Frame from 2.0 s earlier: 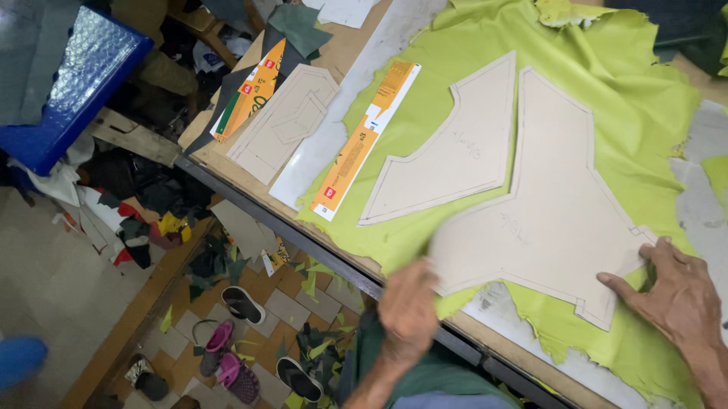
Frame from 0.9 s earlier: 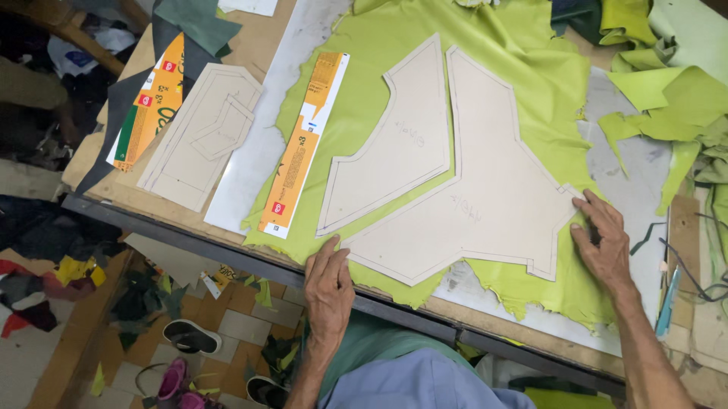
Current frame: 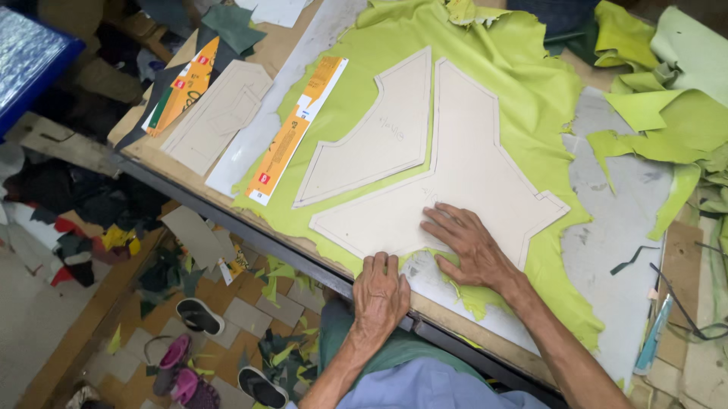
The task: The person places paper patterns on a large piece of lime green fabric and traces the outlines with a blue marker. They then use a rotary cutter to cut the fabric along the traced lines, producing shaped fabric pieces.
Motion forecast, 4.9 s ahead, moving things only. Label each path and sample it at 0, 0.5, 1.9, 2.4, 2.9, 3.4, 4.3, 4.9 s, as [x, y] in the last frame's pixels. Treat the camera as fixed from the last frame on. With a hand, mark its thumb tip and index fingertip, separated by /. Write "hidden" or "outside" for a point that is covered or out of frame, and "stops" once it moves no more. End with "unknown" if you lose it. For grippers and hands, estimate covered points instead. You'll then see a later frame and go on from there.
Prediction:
large Y-shaped beige paper pattern: [466, 191] [469, 184] [469, 175] [469, 175] [469, 175] [469, 175] [457, 188] [464, 189]
large lime green fabric sheet: [455, 136] [450, 133] [453, 127] [453, 120] [455, 129] stops
left hand: [403, 279]/[395, 262] [409, 274]/[403, 261] [406, 267]/[412, 260] [418, 263]/[421, 258] [440, 264]/[441, 252] [391, 266]/[389, 246] [348, 248]/[316, 223] [348, 249]/[318, 225]
right hand: [443, 258]/[427, 223] [430, 222]/[425, 218] [412, 237]/[391, 221] [418, 229]/[396, 218] [417, 232]/[396, 219] [440, 223]/[421, 216] [526, 232]/[541, 211] [531, 239]/[578, 211]

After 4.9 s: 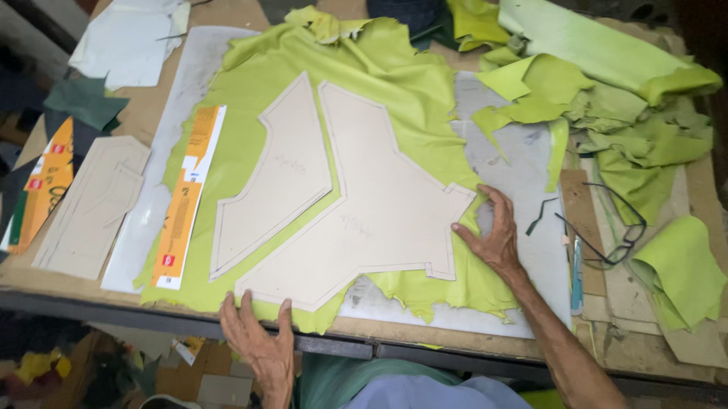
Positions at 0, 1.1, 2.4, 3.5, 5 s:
large Y-shaped beige paper pattern: [378, 207] [377, 210] [376, 209] [385, 210] [400, 184]
large lime green fabric sheet: [353, 153] [353, 153] [353, 153] [353, 153] [364, 143]
left hand: [289, 305]/[248, 293] [299, 307]/[264, 296] [282, 314]/[268, 300] [284, 324]/[271, 313] [414, 205]/[398, 171]
right hand: [455, 227]/[484, 188] [461, 225]/[474, 198] [467, 225]/[473, 200] [465, 225]/[474, 199] [398, 68]/[414, 43]

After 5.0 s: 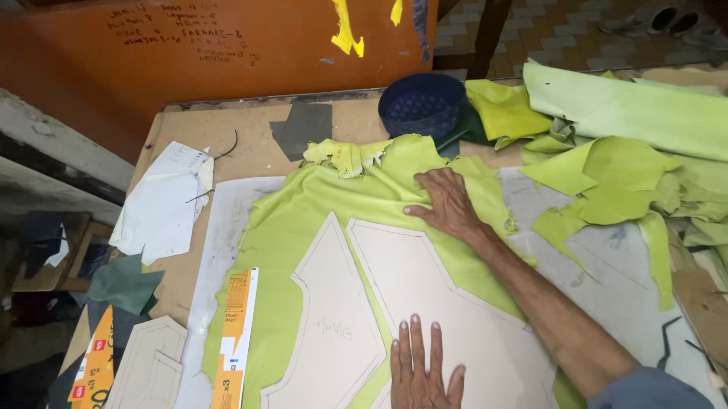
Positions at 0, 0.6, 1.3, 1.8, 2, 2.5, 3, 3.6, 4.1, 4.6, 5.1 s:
large lime green fabric sheet: [387, 290] [378, 281] [372, 292] [378, 290] [378, 290] [378, 290] [378, 290] [378, 290] [378, 290] [378, 290] [388, 290]
blue cutter knife: [699, 383] [699, 383] [699, 383] [699, 383] [699, 383] [695, 391] outside outside outside outside outside
left hand: [459, 365]/[431, 326] [455, 361]/[428, 324] [447, 367]/[421, 328] [443, 369]/[417, 330] [443, 370]/[417, 329] [448, 369]/[424, 327] [473, 385]/[430, 331] outside/[527, 375] outside/[533, 370] outside/[534, 373] outside/[538, 385]
right hand: [407, 208]/[419, 180] [398, 168]/[411, 159] [456, 223]/[455, 185] [503, 278]/[508, 233] [618, 293]/[642, 264] outside outside outside/[565, 396] outside/[555, 393] outside/[571, 393] outside

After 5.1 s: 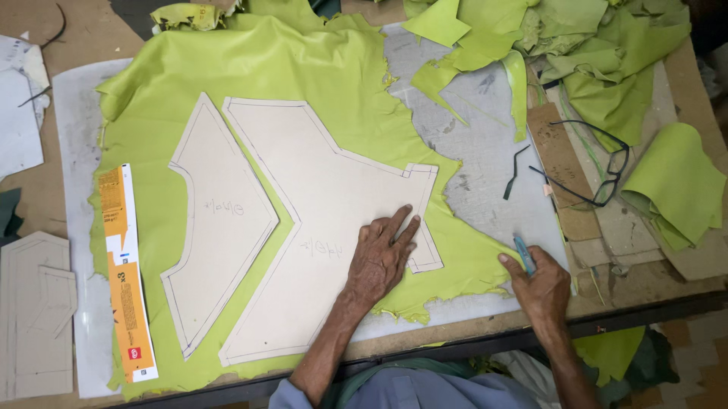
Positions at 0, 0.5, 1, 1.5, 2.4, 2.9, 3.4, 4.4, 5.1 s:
large lime green fabric sheet: [284, 165] [245, 189] stops
blue cutter knife: [524, 257] [534, 256] [508, 247] [454, 288] [494, 347] [504, 336] [514, 324] [384, 312] [403, 306]
left hand: [417, 250]/[417, 218] [431, 282]/[413, 228] [345, 311]/[330, 296] [287, 335]/[275, 322] unknown
right hand: [498, 260]/[518, 261] [529, 249]/[533, 235] [513, 238]/[511, 237] [459, 274]/[457, 263] [486, 346]/[483, 344] [496, 362]/[494, 356] [510, 328]/[508, 318] [423, 308]/[376, 302] [440, 308]/[387, 293]

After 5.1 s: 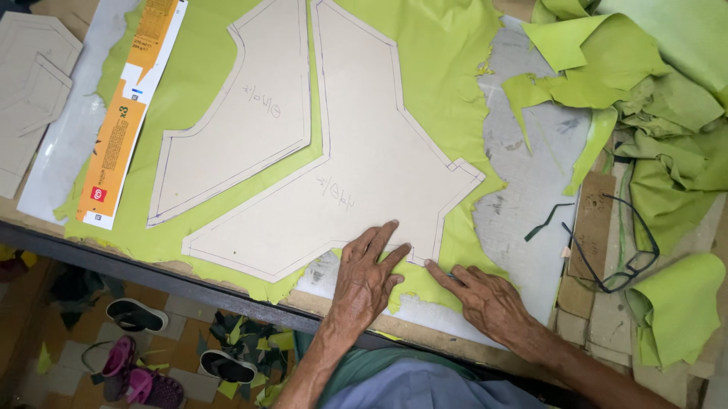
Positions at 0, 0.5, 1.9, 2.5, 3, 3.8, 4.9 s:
blue cutter knife: [453, 277] [463, 281] [405, 266] [460, 269] [515, 273] [337, 246] [407, 246]
left hand: [400, 280]/[407, 247] [396, 282]/[402, 239] [373, 262]/[393, 239] [372, 266]/[394, 245] [305, 275]/[314, 248] [325, 275]/[290, 253] [325, 272]/[301, 246]
right hand: [471, 297]/[432, 261] [480, 300]/[445, 264] [399, 287]/[405, 257] [412, 352]/[415, 316] [500, 267]/[503, 236] [357, 253]/[318, 244] [431, 253]/[380, 239]

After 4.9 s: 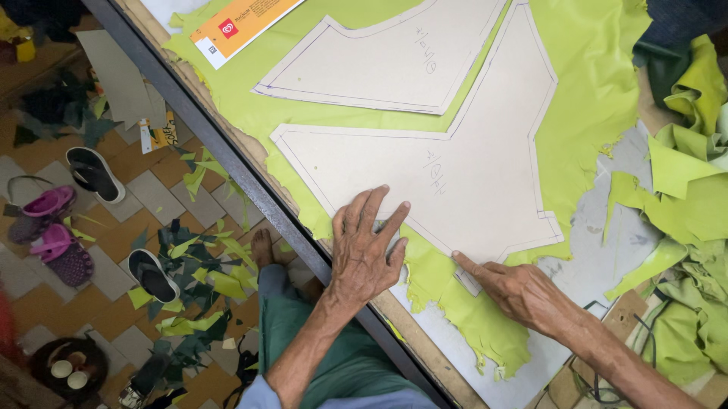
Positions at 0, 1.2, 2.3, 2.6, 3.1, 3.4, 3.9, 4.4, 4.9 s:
blue cutter knife: [478, 270] [511, 264] [500, 287] [487, 289] [486, 290] [503, 298] [467, 336] [451, 303] [455, 302]
small lime green fabric offcut: hidden [430, 269] [467, 290] [465, 291] [454, 289] [393, 330] [260, 296] hidden hidden
left hand: [404, 244]/[405, 206] [397, 259]/[418, 229] [455, 293]/[469, 253] [450, 289]/[472, 254] [437, 289]/[467, 255] [375, 335]/[398, 307] [298, 193]/[313, 178] [257, 147]/[280, 128] [259, 150]/[283, 137]
right hand: [495, 290]/[457, 248] [501, 275]/[501, 241] [505, 301]/[502, 269] [496, 306]/[485, 270] [497, 307]/[480, 272] [508, 315]/[504, 273] [471, 328]/[474, 309] [438, 281]/[451, 283] [439, 280]/[453, 280]

